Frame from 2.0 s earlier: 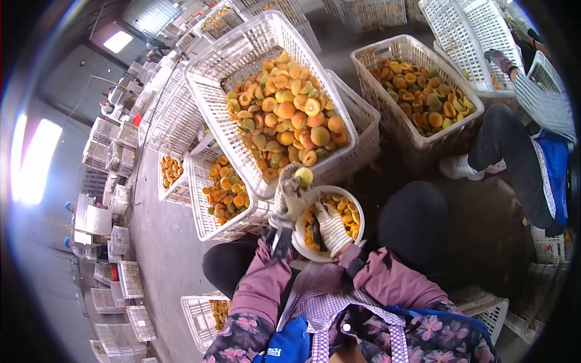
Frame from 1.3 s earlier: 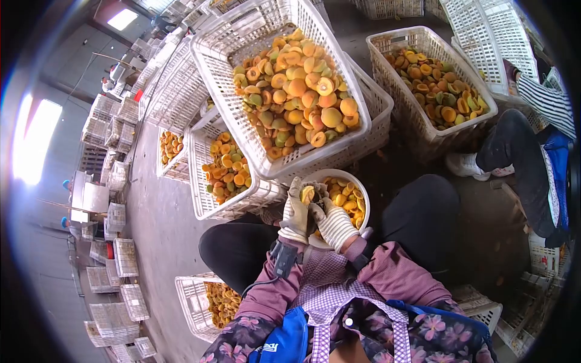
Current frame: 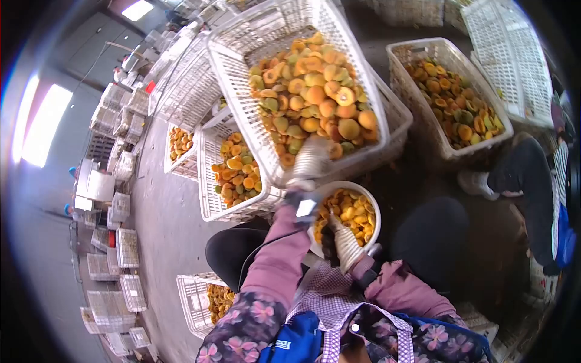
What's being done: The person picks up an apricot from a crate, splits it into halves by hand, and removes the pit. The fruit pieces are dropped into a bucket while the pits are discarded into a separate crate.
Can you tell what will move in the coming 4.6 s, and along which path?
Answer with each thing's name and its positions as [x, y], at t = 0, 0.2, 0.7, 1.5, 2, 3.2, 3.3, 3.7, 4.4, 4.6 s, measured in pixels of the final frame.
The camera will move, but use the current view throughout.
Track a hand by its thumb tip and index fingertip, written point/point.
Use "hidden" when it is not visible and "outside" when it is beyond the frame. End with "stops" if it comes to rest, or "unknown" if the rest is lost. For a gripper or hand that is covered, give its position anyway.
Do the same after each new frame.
small metal pitting knife: [326, 221] [326, 220] [326, 218] [318, 230] [325, 212] [326, 215] [326, 217] [314, 233] [326, 205] [327, 211]
orange apricot half: [335, 151] [328, 146] [323, 212] [277, 192] hidden hidden hidden hidden hidden hidden
orange apricot half: hidden hidden hidden hidden hidden [323, 212] [324, 214] [307, 205] hidden hidden
left hand: [326, 153]/[318, 144] [331, 149]/[329, 142] [309, 197]/[324, 198] [267, 188]/[285, 181] [300, 136]/[289, 127] [307, 196]/[323, 200] [306, 195]/[322, 203] [313, 195]/[313, 197] [314, 193]/[321, 186] [315, 204]/[315, 191]
right hand: [333, 214]/[330, 233] [337, 209]/[328, 221] [323, 224]/[329, 217] [327, 230]/[320, 248] [327, 216]/[321, 233] [323, 224]/[330, 216] [323, 226]/[326, 220] [319, 235]/[316, 254] [326, 214]/[327, 209] [323, 222]/[327, 213]

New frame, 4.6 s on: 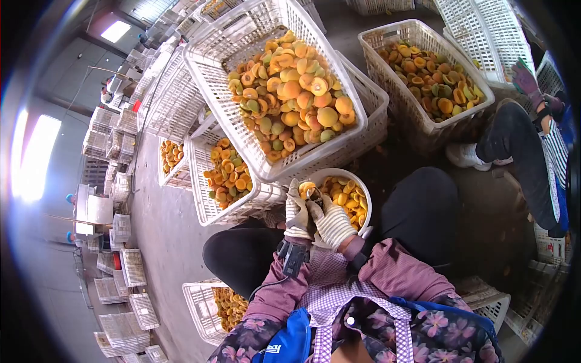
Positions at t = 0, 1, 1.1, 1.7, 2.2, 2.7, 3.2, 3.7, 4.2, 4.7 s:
small metal pitting knife: [313, 196] [311, 215] [310, 220] [307, 199] [313, 197] [312, 209] [314, 209] [312, 202] [313, 198] [314, 204]
orange apricot half: [307, 190] [307, 209] [308, 213] hidden hidden hidden hidden hidden hidden hidden
orange apricot half: [289, 144] [289, 144] [289, 144] [302, 175] [309, 192] [310, 200] [311, 202] hidden hidden hidden
left hand: [302, 192]/[301, 180] [299, 186]/[313, 202] [300, 188]/[313, 207] [291, 147]/[288, 139] [300, 191]/[304, 181] [295, 190]/[306, 188] [296, 198]/[306, 193] [271, 150]/[274, 145] [294, 150]/[286, 147] [295, 183]/[308, 186]
right hand: [311, 207]/[315, 199] [304, 222]/[304, 223] [305, 221]/[303, 228] [309, 201]/[306, 218] [311, 209]/[313, 203] [309, 215]/[305, 220] [309, 217]/[313, 212] [315, 204]/[312, 223] [315, 199]/[309, 213] [314, 208]/[320, 201]

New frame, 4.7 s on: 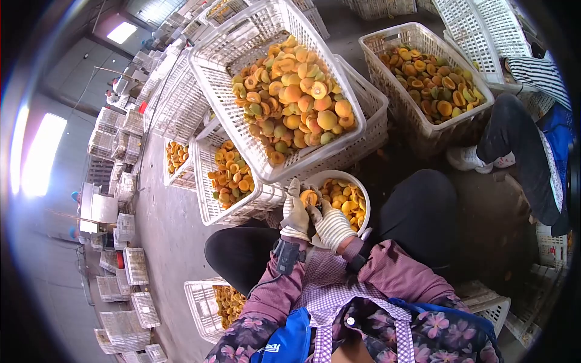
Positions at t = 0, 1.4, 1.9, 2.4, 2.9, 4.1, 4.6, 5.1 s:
small metal pitting knife: [312, 204] [315, 193] [308, 202] [311, 207] [298, 217] [305, 201] [314, 209] [312, 209]
orange apricot half: hidden [298, 164] [307, 196] [304, 200] [243, 178] hidden hidden hidden
orange apricot half: hidden hidden hidden hidden hidden [301, 191] [308, 201] [229, 160]
left hand: [294, 183]/[307, 186] [294, 165]/[297, 156] [294, 187]/[304, 183] [295, 192]/[304, 192] [262, 180]/[264, 176] [291, 185]/[305, 181] [302, 193]/[307, 191] [256, 160]/[252, 149]
right hand: [312, 208]/[318, 201] [312, 198]/[310, 202] [309, 208]/[316, 198] [307, 214]/[314, 212] [302, 219]/[304, 235] [310, 206]/[304, 216] [309, 215]/[307, 213] [312, 210]/[310, 228]

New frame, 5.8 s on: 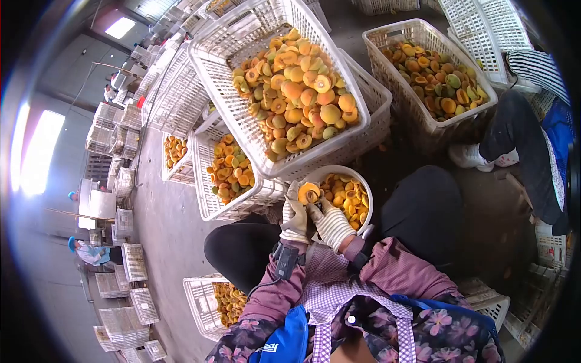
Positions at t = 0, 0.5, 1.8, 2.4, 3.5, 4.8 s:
small metal pitting knife: [311, 198] [316, 206] [310, 201] [320, 200] [312, 215] [312, 202]
yellow-orange apricot half: hidden hidden [307, 194] [315, 193] [306, 210] hidden
left hand: [296, 190]/[306, 184] [301, 195]/[304, 185] [290, 181]/[307, 183] [307, 187]/[308, 179] [294, 193]/[306, 204] [296, 191]/[301, 181]
right hand: [311, 204]/[315, 200] [311, 210]/[319, 207] [309, 208]/[315, 198] [316, 206]/[321, 202] [311, 222]/[303, 218] [311, 207]/[317, 199]

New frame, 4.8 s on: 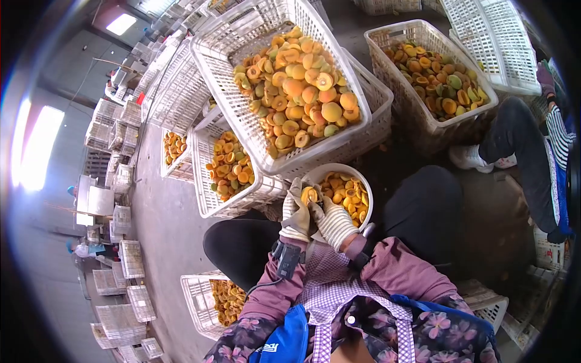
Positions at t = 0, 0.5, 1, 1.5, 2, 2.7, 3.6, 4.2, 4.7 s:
small metal pitting knife: [312, 200] [313, 211] [316, 213] [312, 215] [297, 209] [315, 191] [312, 206] [314, 201] [315, 197]
yellow-orange apricot half: [309, 195] [308, 202] [313, 204] [314, 205] [268, 166] hidden hidden hidden hidden
yellow-green apricot half: hidden hidden hidden hidden hidden [310, 181] [308, 195] hidden hidden
left hand: [297, 188]/[301, 178] [304, 186]/[311, 195] [310, 186]/[316, 189] [315, 190]/[322, 198] [270, 167]/[283, 161] [296, 179]/[309, 174] [300, 186]/[310, 189] [328, 203]/[326, 194] [284, 145]/[278, 138]
right hand: [312, 204]/[317, 197] [309, 217]/[308, 219] [311, 220]/[308, 221] [308, 217]/[305, 228] [305, 210]/[302, 228] [314, 197]/[313, 192] [310, 216]/[307, 209] [301, 227]/[296, 228] [315, 198]/[310, 216]

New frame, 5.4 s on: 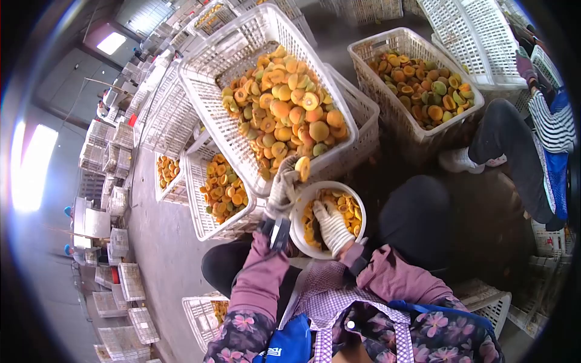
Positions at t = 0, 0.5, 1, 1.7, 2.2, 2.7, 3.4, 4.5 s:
small metal pitting knife: [318, 199] [311, 213] [299, 228] [310, 207] [311, 218] [298, 225] [307, 209] [303, 218]
orange apricot half: [302, 168] [305, 205] [252, 187] hidden hidden hidden hidden hidden
yellow-orange apricot half: hidden hidden hidden [294, 183] [306, 212] [241, 188] hidden hidden
left hand: [309, 177]/[304, 161] [293, 204]/[299, 196] [251, 192]/[261, 183] [283, 184]/[278, 170] [300, 206]/[303, 198] [243, 186]/[259, 176] [302, 189]/[299, 184] [285, 152]/[281, 146]
right hand: [316, 203]/[313, 207] [309, 216]/[316, 207] [303, 230]/[304, 247] [309, 214]/[306, 218] [307, 224]/[314, 219] [305, 226]/[303, 244] [307, 216]/[308, 213] [305, 220]/[304, 235]

